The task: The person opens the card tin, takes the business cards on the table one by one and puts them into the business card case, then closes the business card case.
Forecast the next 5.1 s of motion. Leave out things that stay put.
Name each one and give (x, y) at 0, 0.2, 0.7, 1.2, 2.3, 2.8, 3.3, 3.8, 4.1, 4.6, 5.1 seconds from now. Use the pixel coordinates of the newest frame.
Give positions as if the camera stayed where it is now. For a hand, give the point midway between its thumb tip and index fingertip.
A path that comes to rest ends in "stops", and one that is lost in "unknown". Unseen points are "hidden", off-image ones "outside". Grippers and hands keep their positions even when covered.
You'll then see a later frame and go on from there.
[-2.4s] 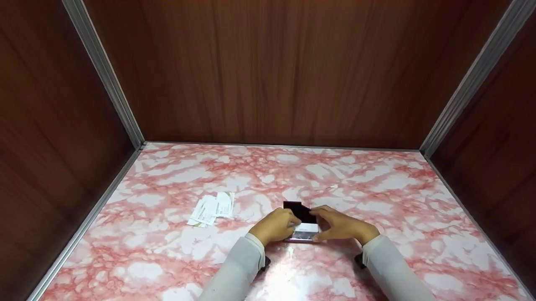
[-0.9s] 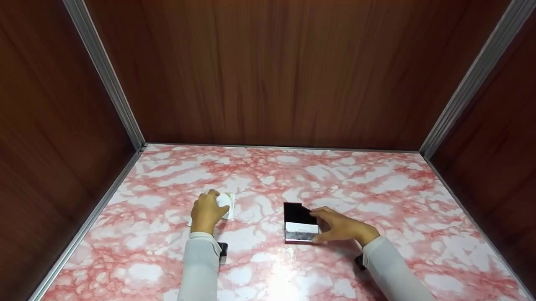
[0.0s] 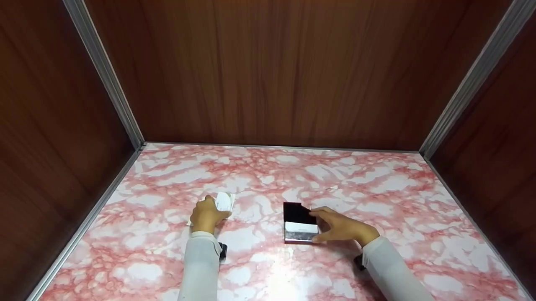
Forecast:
white business card with green swoosh: (224, 203) (225, 202) (224, 202) (221, 201) (223, 198) (241, 199) (276, 205) (299, 212) (304, 216) (303, 221) (304, 226)
left hand: (226, 206) (227, 205) (226, 201) (222, 198) (221, 193) (239, 192) (271, 198) (294, 201) (300, 204) (298, 210) (298, 216)

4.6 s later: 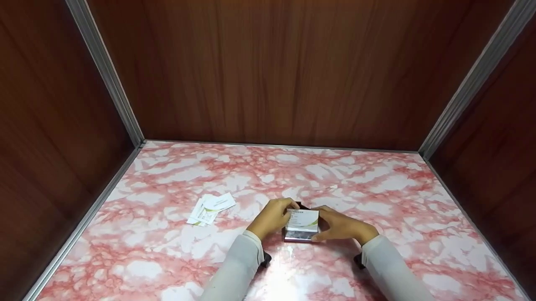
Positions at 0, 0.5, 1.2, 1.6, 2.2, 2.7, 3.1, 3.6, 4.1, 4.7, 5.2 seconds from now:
left hand: (298, 209) (298, 215) (298, 220) (298, 221) (299, 223) (294, 213) (263, 193) (229, 190) (220, 201) stops

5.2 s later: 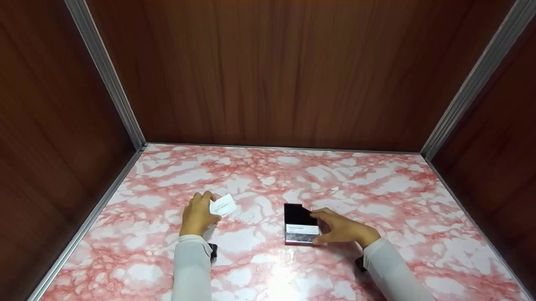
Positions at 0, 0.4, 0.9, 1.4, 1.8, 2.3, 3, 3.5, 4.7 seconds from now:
white business card with printed text: (223, 205) (226, 199) (244, 196) (283, 203) (303, 212) (306, 222) (306, 225) (306, 226) (306, 230)
left hand: (221, 206) (225, 196) (244, 190) (280, 196) (299, 204) (303, 214) (301, 215) (300, 217) (304, 226)

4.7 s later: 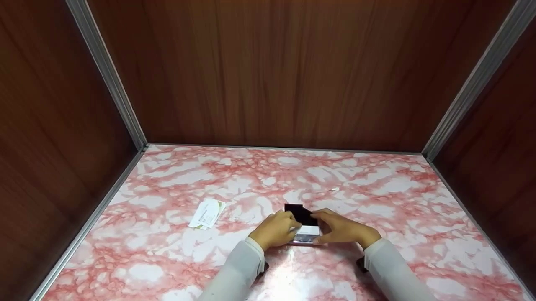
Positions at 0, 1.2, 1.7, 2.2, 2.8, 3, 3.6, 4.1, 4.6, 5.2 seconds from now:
white business card with green swoosh: (210, 212) hidden (210, 210) (210, 210) (211, 209) (210, 207) (209, 208) (211, 205) (231, 195) (277, 203)
left hand: (304, 227) (235, 194) (212, 208) (211, 210) (210, 208) (208, 205) (207, 210) (210, 200) (230, 189) (274, 194)

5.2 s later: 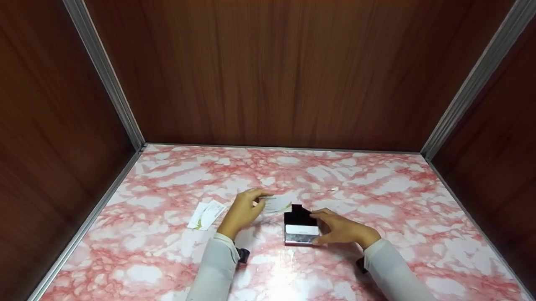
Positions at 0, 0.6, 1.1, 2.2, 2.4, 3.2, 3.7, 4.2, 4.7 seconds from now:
white business card with green swoosh: (276, 203) (299, 217) (303, 221) (304, 225) (304, 226) stops
left hand: (273, 194) (295, 207) (300, 212) (299, 216) (298, 217) (300, 224) (300, 227) (299, 227) (297, 223)

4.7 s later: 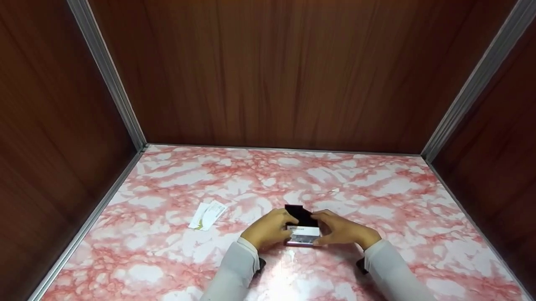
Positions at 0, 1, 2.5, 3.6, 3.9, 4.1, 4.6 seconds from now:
white business card with printed text: (214, 213) hidden (214, 210) (220, 205) (232, 198) (239, 196) (254, 197)
left hand: (298, 224) (231, 198) (211, 210) (220, 198) (229, 194) (237, 193) (250, 191)

